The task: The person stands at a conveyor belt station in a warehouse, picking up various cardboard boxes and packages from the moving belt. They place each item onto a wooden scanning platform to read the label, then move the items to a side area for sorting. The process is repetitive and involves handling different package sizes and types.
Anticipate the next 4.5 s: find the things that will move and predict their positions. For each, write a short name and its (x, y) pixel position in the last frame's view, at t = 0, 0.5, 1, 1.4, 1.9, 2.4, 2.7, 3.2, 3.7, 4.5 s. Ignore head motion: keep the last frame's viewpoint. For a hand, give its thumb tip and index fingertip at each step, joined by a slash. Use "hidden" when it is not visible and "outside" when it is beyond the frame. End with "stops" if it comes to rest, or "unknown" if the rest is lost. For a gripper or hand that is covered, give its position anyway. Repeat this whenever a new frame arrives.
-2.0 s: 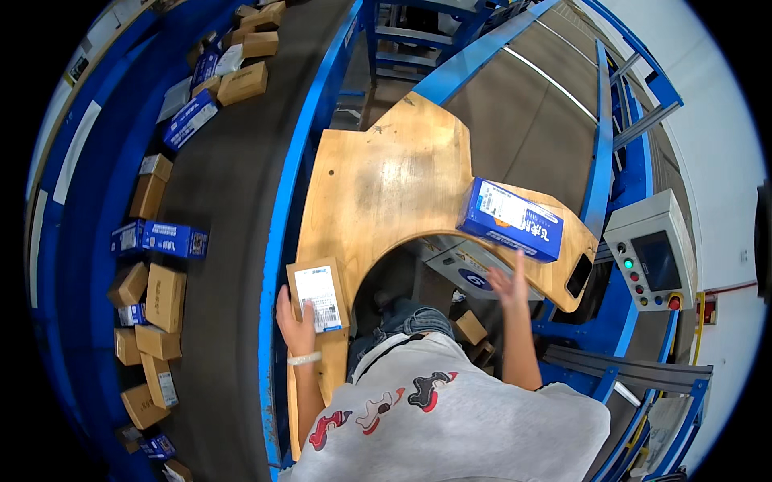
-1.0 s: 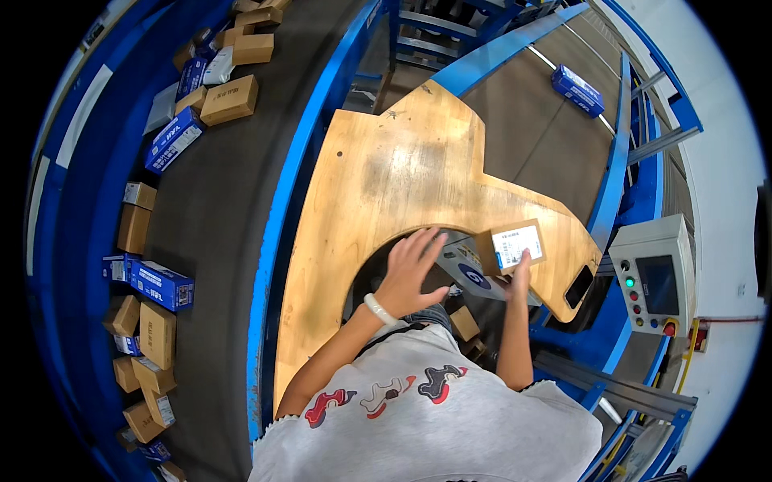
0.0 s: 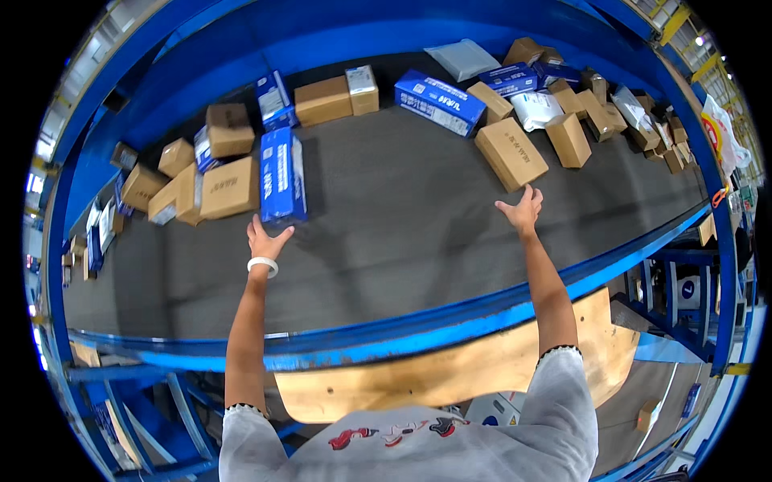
blue printed carton: (282, 176) (296, 174) (434, 247) (600, 313) (638, 335) (629, 316) (631, 307) (660, 295) (714, 334) (730, 329)
flat printed cardboard box: (510, 153) (509, 153) (582, 234) (609, 344) (641, 376) (654, 393) (655, 394) (692, 371) stops
left hand: (292, 231)/(255, 213) (298, 219)/(265, 199) (389, 310)/(392, 294) (538, 357)/(528, 331) (572, 348)/(570, 310) (569, 309)/(565, 287) (576, 306)/(557, 292) (610, 297)/(597, 286) (673, 329)/(677, 312) (662, 263)/(656, 251)
right hand: (499, 203)/(531, 182) (509, 186)/(530, 152) (612, 258)/(569, 250) (606, 371)/(590, 362) (627, 391)/(625, 385) (637, 416)/(632, 412) (643, 404)/(631, 411) (673, 365)/(667, 363) (668, 353)/(661, 350) (713, 253)/(710, 246)

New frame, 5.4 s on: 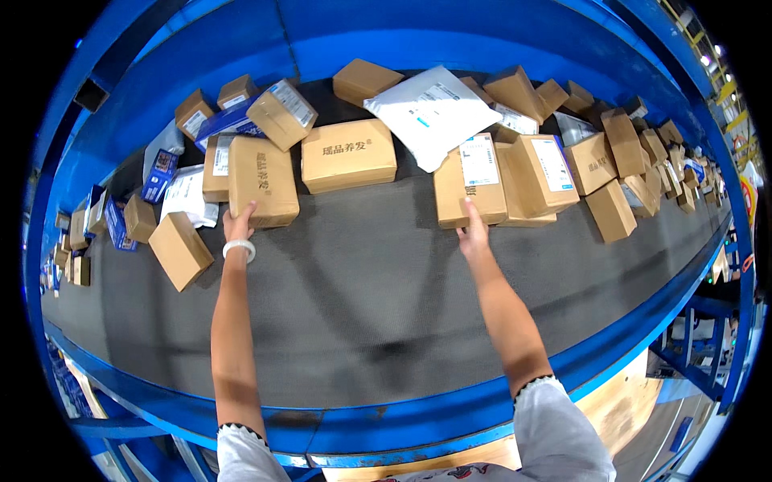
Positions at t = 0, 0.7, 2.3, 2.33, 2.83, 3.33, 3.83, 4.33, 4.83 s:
flat printed cardboard box: (263, 181) (426, 357) (706, 391) (705, 395) (661, 438) (695, 413) (726, 384) hidden hidden
cardboard box with white and blue label: (469, 181) (663, 393) (720, 409) stops
slim cardboard box with label: (610, 211) (610, 211) (610, 211) (610, 211) (610, 211) (610, 211) (584, 185) (653, 228) (698, 335)
taped cardboard box with label: hidden (646, 203) (646, 203) (646, 203) (646, 203) (646, 203) (642, 181) (738, 288) (700, 410)
left hand: (255, 201)/(239, 207) (362, 369)/(330, 343) (658, 393)/(661, 372) (660, 398)/(663, 377) (659, 374)/(659, 360) (626, 261)/(609, 245) (578, 210)/(561, 185) (635, 254)/(615, 236) (687, 314)/(681, 309)
right hand: (464, 203)/(470, 208) (658, 406)/(646, 395) (658, 419)/(648, 415) (658, 424)/(648, 420) (663, 426)/(664, 426) (698, 297)/(698, 288) (623, 199)/(631, 174) (715, 305)/(705, 291) (675, 420)/(663, 422)

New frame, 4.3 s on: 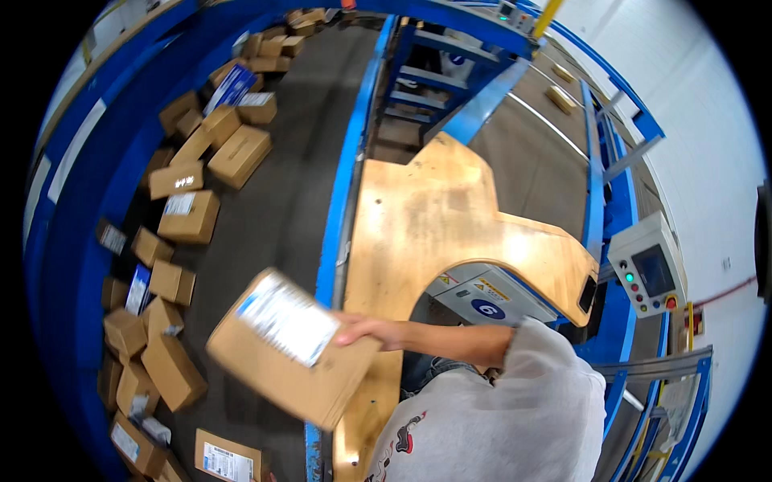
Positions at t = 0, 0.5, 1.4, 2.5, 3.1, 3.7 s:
slim cardboard box with label: (228, 459) (409, 301) (486, 196) (557, 130) hidden hidden
taped cardboard box with label: (296, 347) (564, 250) (594, 118) (594, 118) hidden hidden
wide printed cardboard box: (239, 157) (239, 157) (239, 157) (239, 157) (258, 161) (292, 170)
plain cardboard box: (221, 124) (221, 124) (221, 124) (221, 124) (242, 126) (428, 75)
left hand: (260, 436)/(244, 434) (353, 328)/(346, 316) (441, 225)/(428, 221) (294, 262)/(286, 269) (258, 172)/(236, 159) (295, 193)/(274, 174)
right hand: (340, 343)/(309, 325) (544, 272)/(534, 279) (486, 219)/(479, 225) (428, 109)/(426, 105) (254, 127)/(233, 109) (460, 74)/(447, 79)

